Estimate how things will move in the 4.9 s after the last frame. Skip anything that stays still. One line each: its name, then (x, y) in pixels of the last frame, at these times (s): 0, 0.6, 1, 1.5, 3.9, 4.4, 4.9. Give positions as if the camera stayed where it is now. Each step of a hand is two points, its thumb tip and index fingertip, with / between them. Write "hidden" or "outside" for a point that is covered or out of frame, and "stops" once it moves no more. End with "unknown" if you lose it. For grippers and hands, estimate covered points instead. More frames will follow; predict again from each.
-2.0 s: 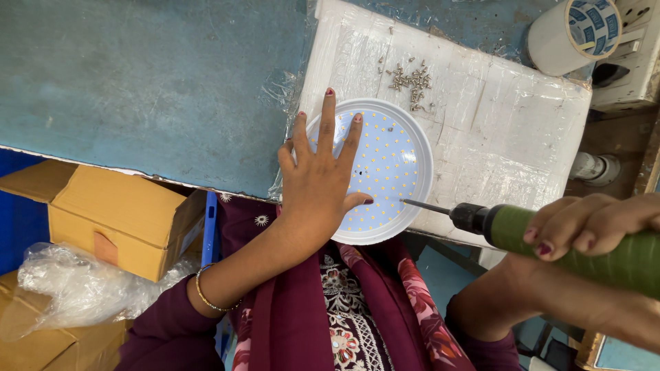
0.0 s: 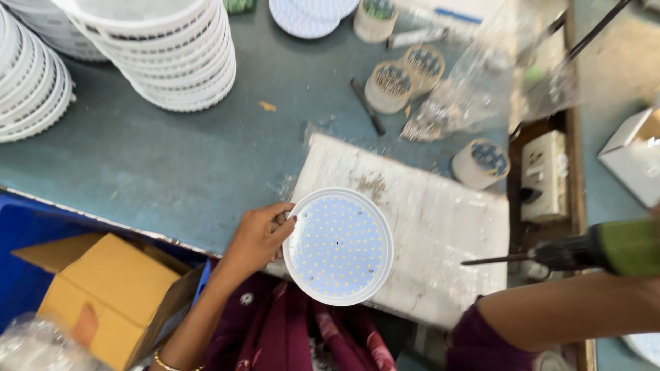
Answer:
round white LED lamp housing: (338, 246) (422, 114) (434, 119) stops
round white LED lamp housing: hidden outside outside outside outside outside (408, 245)
green electric screwdriver: hidden outside outside outside hidden hidden (613, 207)
left hand: (295, 219)/(298, 210) (392, 111)/(377, 96) (472, 277)/(488, 222) unknown

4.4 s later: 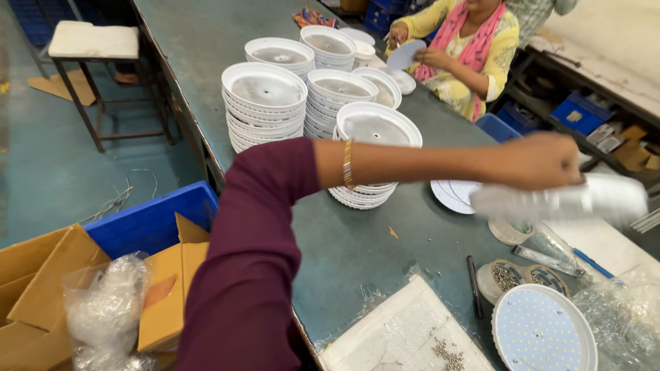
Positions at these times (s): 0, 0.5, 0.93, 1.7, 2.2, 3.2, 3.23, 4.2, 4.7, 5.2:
round white LED lamp housing: (559, 200) outside outside outside outside outside outside outside outside outside
left hand: (588, 192)/(558, 185) outside outside outside outside outside outside outside outside outside

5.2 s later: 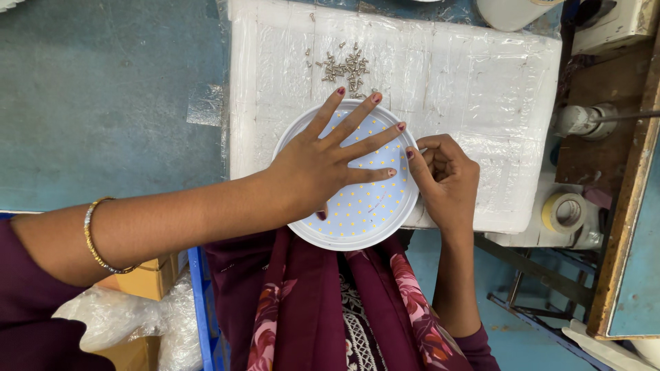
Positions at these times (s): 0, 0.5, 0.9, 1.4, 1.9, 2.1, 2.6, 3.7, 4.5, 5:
green electric screwdriver: (634, 115) (634, 115) (634, 115) (634, 115) (613, 135) (608, 177) (606, 184) (587, 275) (583, 281) (582, 279)
left hand: (316, 218)/(391, 178) (319, 209)/(390, 171) (345, 44)/(338, 29) (356, 55)/(349, 47) (388, 205)/(383, 195) (392, 215)/(386, 202) (395, 210)/(384, 198) (356, 212)/(373, 146) stops
right hand: (410, 152)/(415, 149) (410, 150)/(414, 147) (432, 143)/(428, 141) outside outside outside/(646, 197) outside outside/(649, 245) outside/(549, 266) outside/(555, 252)

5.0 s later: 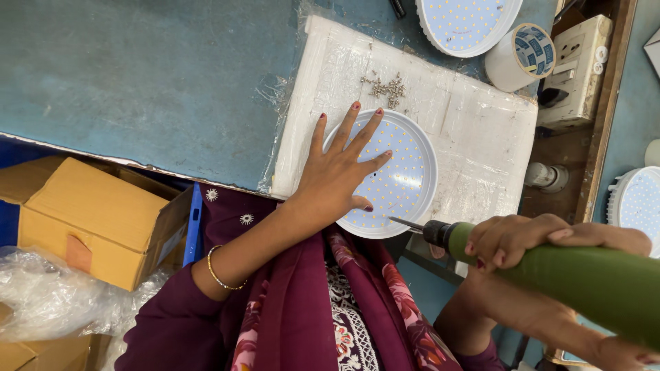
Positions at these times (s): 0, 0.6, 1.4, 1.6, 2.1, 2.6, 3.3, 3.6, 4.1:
green electric screwdriver: (562, 271) (599, 230) (577, 211) (580, 210) (578, 204) (586, 211) outside stops
left hand: (367, 214)/(392, 157) (377, 88)/(375, 78) (398, 194)/(389, 182) (395, 197)/(386, 181) (404, 199)/(415, 187) (405, 205)/(426, 181) (329, 151)/(332, 130) (334, 149)/(339, 131) (341, 150)/(343, 132)
right hand: outside/(541, 251) outside/(639, 212) outside/(633, 221) (643, 227)/(615, 218) outside/(637, 216) outside/(643, 203) unknown

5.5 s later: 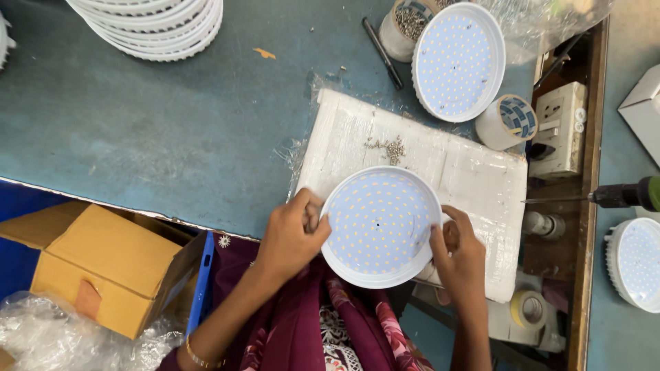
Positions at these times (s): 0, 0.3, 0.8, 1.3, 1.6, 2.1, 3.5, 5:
round white LED lamp housing: (378, 227) (374, 217) (367, 210) (366, 210) (371, 205) stops
blue utility knife: hidden hidden outside outside outside outside outside (391, 81)
left hand: (330, 218)/(322, 210) (330, 235)/(310, 242) (329, 162)/(332, 151) (325, 163)/(327, 152) (349, 112)/(349, 112) (379, 122)/(367, 127) (344, 20)/(359, 21) (376, 60)/(401, 56)
right hand: (432, 228)/(442, 207) (401, 170)/(395, 156) (418, 135)/(408, 144) (397, 144)/(393, 152) (395, 146)/(395, 144) outside outside (402, 107)/(384, 120)

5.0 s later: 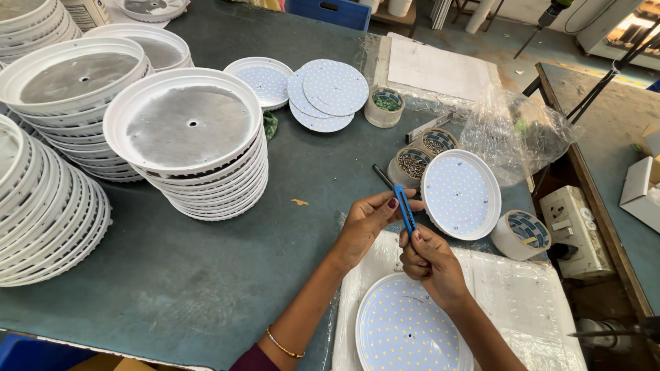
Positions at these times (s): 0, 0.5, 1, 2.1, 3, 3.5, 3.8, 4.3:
blue utility knife: (406, 211) (406, 215) (407, 220) (406, 220) (405, 219) (453, 219) (500, 303) (483, 347)
left hand: (392, 200)/(412, 193) (395, 204)/(412, 199) (395, 204)/(412, 200) (397, 204)/(413, 203) (396, 205)/(411, 204) (403, 215)/(414, 210) (411, 247)/(410, 244) (411, 281)/(413, 271)
right hand: (421, 232)/(407, 244) (420, 232)/(408, 250) (414, 233)/(400, 229) (414, 234)/(399, 236) (412, 233)/(398, 237) (458, 229)/(437, 223) (503, 307)/(490, 287) (491, 354)/(485, 338)

